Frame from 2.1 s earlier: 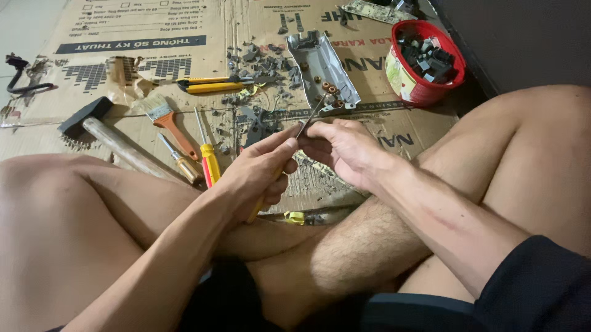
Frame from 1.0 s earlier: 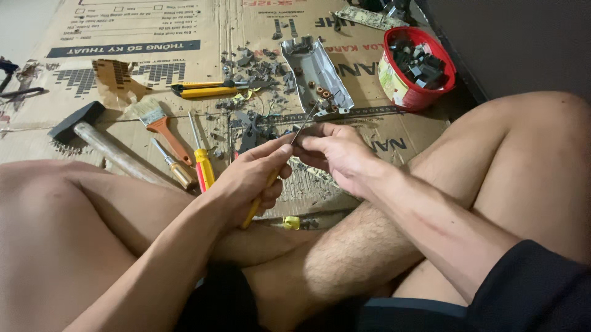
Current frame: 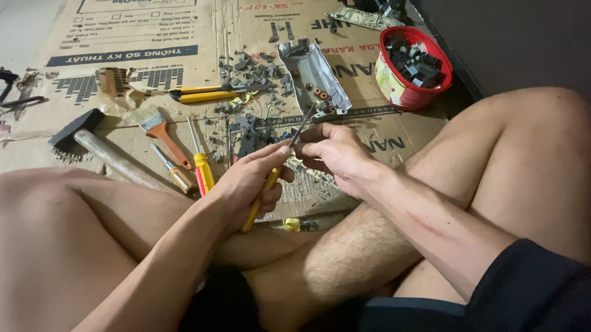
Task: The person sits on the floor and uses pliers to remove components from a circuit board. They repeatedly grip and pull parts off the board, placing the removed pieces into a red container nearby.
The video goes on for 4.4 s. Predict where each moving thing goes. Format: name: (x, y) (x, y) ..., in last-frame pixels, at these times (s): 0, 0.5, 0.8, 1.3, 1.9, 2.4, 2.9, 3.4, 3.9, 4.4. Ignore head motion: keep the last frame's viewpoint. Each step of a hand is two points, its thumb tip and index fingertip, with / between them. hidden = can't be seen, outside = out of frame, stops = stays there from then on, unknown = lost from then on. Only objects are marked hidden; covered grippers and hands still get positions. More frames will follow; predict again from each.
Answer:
yellow-handled knife: (278, 170) (275, 172) (255, 162) (248, 164) (217, 129) (183, 147) (183, 147) (186, 128) (177, 129) (175, 125)
circuit board: (319, 175) (319, 175) (319, 175) (319, 175) (314, 162) (320, 167) (315, 169) stops
small wooden-handled screwdriver: (173, 168) (173, 168) (173, 168) (173, 168) (173, 168) (173, 168) (173, 168) (173, 168) (173, 168) (137, 168)
red and black pliers: (248, 143) (248, 143) (248, 143) (248, 143) (248, 143) (248, 143) (226, 146) (233, 154) stops
yellow and red screwdriver: (200, 160) (200, 160) (200, 160) (200, 160) (200, 160) (200, 160) (199, 145) (198, 132) hidden hidden
small dark coil component: (299, 148) (300, 147) (304, 151) (316, 121) hidden hidden hidden hidden hidden hidden
left hand: (288, 148)/(295, 139) (286, 148)/(293, 141) (259, 150)/(271, 154) (252, 139)/(264, 145) (228, 157)/(213, 128) (255, 179)/(235, 162) (241, 148)/(219, 152) (217, 157)/(198, 152) (209, 164)/(191, 155) (191, 154)/(180, 148)
right hand: (301, 151)/(301, 136) (300, 152)/(306, 137) (303, 152)/(303, 152) (322, 117)/(325, 116) (308, 177)/(322, 139) (324, 186)/(324, 151) (308, 180)/(320, 155) (306, 157)/(320, 156) (299, 154)/(316, 159) (305, 160)/(318, 158)

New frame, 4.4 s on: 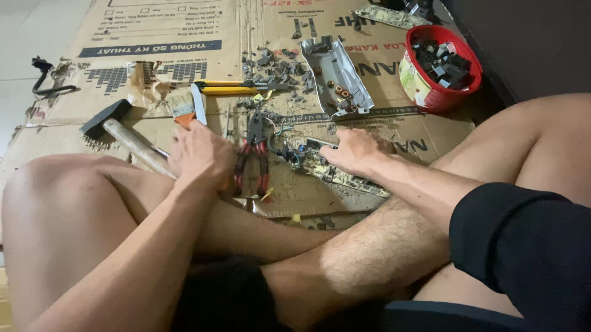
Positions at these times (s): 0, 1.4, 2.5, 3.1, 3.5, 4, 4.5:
circuit board: (336, 170) (338, 171) (344, 175) (353, 177) (337, 180) (346, 180) (348, 177)
small wooden-handled screwdriver: (168, 157) (282, 163) hidden hidden hidden hidden hidden
left hand: (214, 146)/(204, 140) (286, 172)/(286, 170) (331, 182)/(326, 187) (339, 184)/(329, 184) (302, 186)/(304, 191) (328, 188)/(323, 195) (325, 193)/(323, 195)
right hand: (325, 157)/(338, 156) (349, 192)/(347, 161) (341, 148)/(332, 156) (331, 165)/(331, 162) (330, 179)/(332, 166) (331, 169)/(332, 166) (338, 170)/(337, 164)

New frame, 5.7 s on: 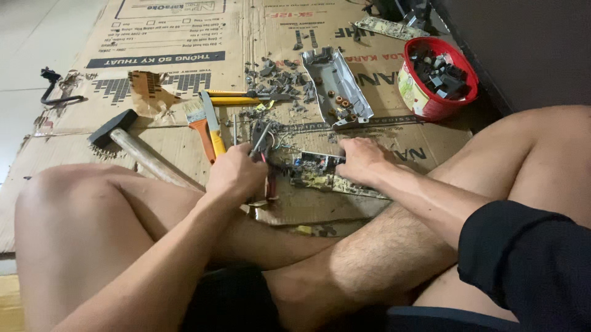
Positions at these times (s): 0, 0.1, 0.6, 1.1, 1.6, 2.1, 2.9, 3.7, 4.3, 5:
circuit board: (339, 177) (339, 176) (371, 174) (371, 174) (371, 174) (371, 174) (371, 174) (346, 179) (362, 181) (366, 180)
small wooden-handled screwdriver: (255, 152) (259, 156) (266, 157) (283, 165) (283, 165) (273, 157) (277, 156) hidden hidden hidden
black electronic component: (331, 163) (331, 163) (326, 141) (303, 171) (301, 168) (302, 164) hidden hidden hidden hidden
left hand: (264, 166)/(259, 165) (257, 172)/(259, 168) (273, 170)/(262, 172) (299, 173)/(293, 182) (302, 174)/(295, 179) (295, 160)/(290, 170) (286, 162)/(283, 167) (321, 171)/(312, 177) (342, 180)/(338, 187) (349, 167)/(342, 173)
right hand: (339, 174)/(343, 167) (339, 173)/(343, 167) (323, 152)/(323, 147) (307, 178)/(297, 167) (305, 175)/(297, 162) (302, 173)/(297, 159) (433, 70)/(410, 84) (335, 151)/(336, 154) (342, 157)/(336, 165) (347, 155)/(356, 174)

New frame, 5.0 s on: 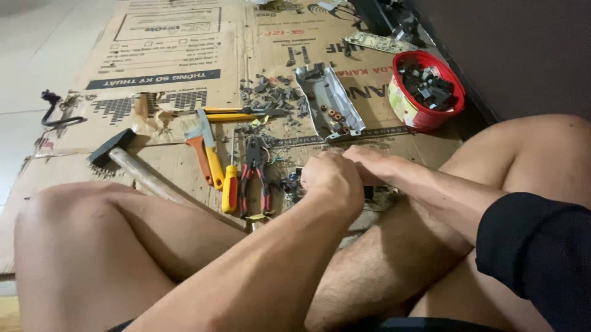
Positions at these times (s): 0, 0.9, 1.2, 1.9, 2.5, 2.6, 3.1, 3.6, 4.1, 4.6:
circuit board: (360, 191) (343, 191) (337, 193) stops
left hand: (343, 177)/(337, 184) (315, 192)/(312, 199) (301, 197)/(308, 196) (308, 202)/(310, 204) (310, 201)/(315, 204) (307, 211)/(308, 214) (311, 199)/(314, 193) (312, 207)/(321, 209) (308, 201)/(317, 202) (301, 201)/(308, 200)
right hand: (341, 166)/(350, 184) (315, 172)/(317, 169) (316, 183)/(318, 167) (326, 184)/(321, 177) (328, 180)/(321, 174) (328, 180)/(322, 173) (327, 183)/(324, 177) (325, 184)/(322, 177) (325, 181)/(322, 177) (323, 182)/(326, 182)

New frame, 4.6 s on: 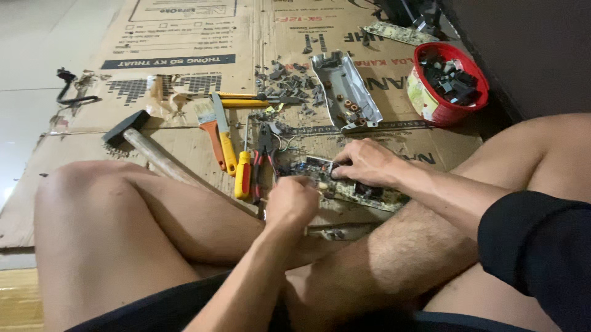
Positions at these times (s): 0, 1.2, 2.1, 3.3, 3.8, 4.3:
circuit board: (353, 186) (350, 186) (350, 187) (351, 186) (349, 184) (332, 182)
left hand: (313, 190)/(320, 190) (309, 205)/(316, 201) (313, 194)/(320, 204) (314, 181)/(308, 189) (313, 197)/(311, 194) (314, 190)/(315, 196)
right hand: (336, 174)/(338, 173) (339, 173)/(333, 170) (338, 173)/(342, 178) (339, 173)/(340, 171) (340, 177)/(347, 180) (323, 177)/(324, 170)

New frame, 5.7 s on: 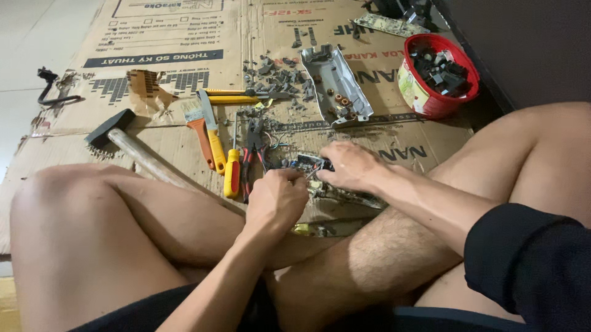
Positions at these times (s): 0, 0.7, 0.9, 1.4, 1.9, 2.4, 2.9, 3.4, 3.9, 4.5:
small wooden-handled screwdriver: (308, 175) (306, 176) (306, 169) (310, 165) (313, 161) (313, 164) (312, 167) (301, 176) (306, 181) (312, 187)
left hand: (304, 180)/(307, 179) (304, 180)/(307, 178) (304, 174)/(311, 172) (318, 142)/(310, 151) (299, 178)/(302, 183) (307, 173)/(305, 182) (311, 179)/(316, 181) (298, 180)/(303, 178) (302, 191)/(306, 195) (307, 197)/(306, 195)
right hand: (316, 175)/(327, 168) (328, 162)/(323, 162) (323, 167)/(323, 159) (323, 170)/(327, 173) (330, 177)/(330, 175) (323, 165)/(321, 162) (323, 170)/(320, 165) (321, 177)/(324, 173) (316, 169)/(323, 164) (325, 163)/(330, 162)

